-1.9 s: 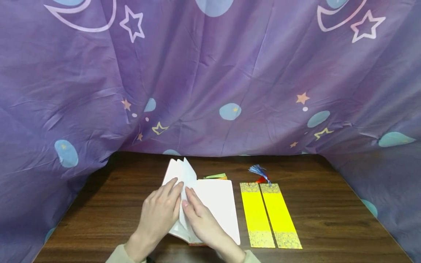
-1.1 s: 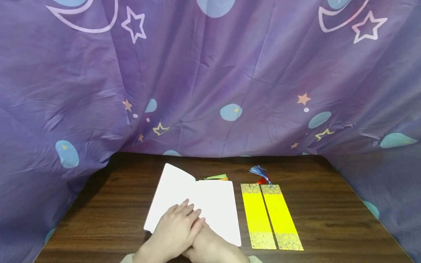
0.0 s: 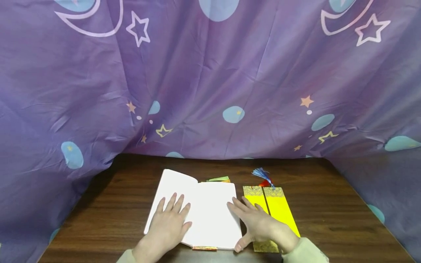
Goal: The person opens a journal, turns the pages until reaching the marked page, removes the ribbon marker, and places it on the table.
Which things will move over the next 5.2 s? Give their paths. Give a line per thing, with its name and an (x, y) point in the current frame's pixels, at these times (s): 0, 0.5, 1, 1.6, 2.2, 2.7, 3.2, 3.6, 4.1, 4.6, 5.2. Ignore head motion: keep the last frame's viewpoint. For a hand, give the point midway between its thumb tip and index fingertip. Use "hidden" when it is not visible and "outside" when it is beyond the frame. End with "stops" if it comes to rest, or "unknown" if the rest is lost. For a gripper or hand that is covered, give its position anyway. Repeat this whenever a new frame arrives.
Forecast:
yellow bookmark with green tassel: hidden hidden (209, 213) (209, 213) (209, 213) (209, 213) (209, 213) (209, 213) (206, 213) (207, 211) (229, 197)
left hand: (198, 212) (197, 212) (199, 209) (197, 192) (204, 204) (201, 209) stops
right hand: (236, 221) (235, 220) (229, 209) (201, 203) (187, 230) (197, 233) (223, 197) (229, 194) (219, 198) (218, 197) (240, 184)

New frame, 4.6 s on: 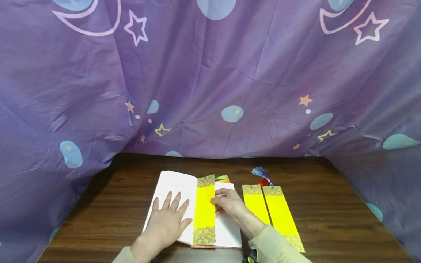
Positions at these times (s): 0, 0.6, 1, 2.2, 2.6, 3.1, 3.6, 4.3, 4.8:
yellow bookmark with green tassel: (205, 210) (228, 196) (254, 190) (306, 197) (309, 209) (308, 215) (307, 218) (305, 219) (302, 220)
right hand: (217, 196) (239, 183) (263, 177) (312, 187) (312, 198) (311, 204) (310, 206) (306, 197) (273, 187)

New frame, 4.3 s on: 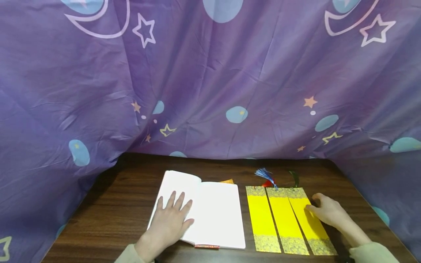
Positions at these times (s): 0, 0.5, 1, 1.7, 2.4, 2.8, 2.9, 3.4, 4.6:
right hand: (311, 199) (277, 189) (244, 214) (237, 220) (228, 198) (208, 199) (202, 202) (183, 229) (221, 196)

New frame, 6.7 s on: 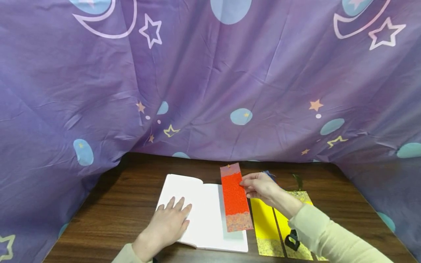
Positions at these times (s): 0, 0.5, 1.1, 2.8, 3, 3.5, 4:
red bookmark with orange tassel: (236, 197) (274, 188) (311, 193) (337, 222) stops
right hand: (245, 181) (282, 174) (318, 177) (337, 208) (337, 208) unknown

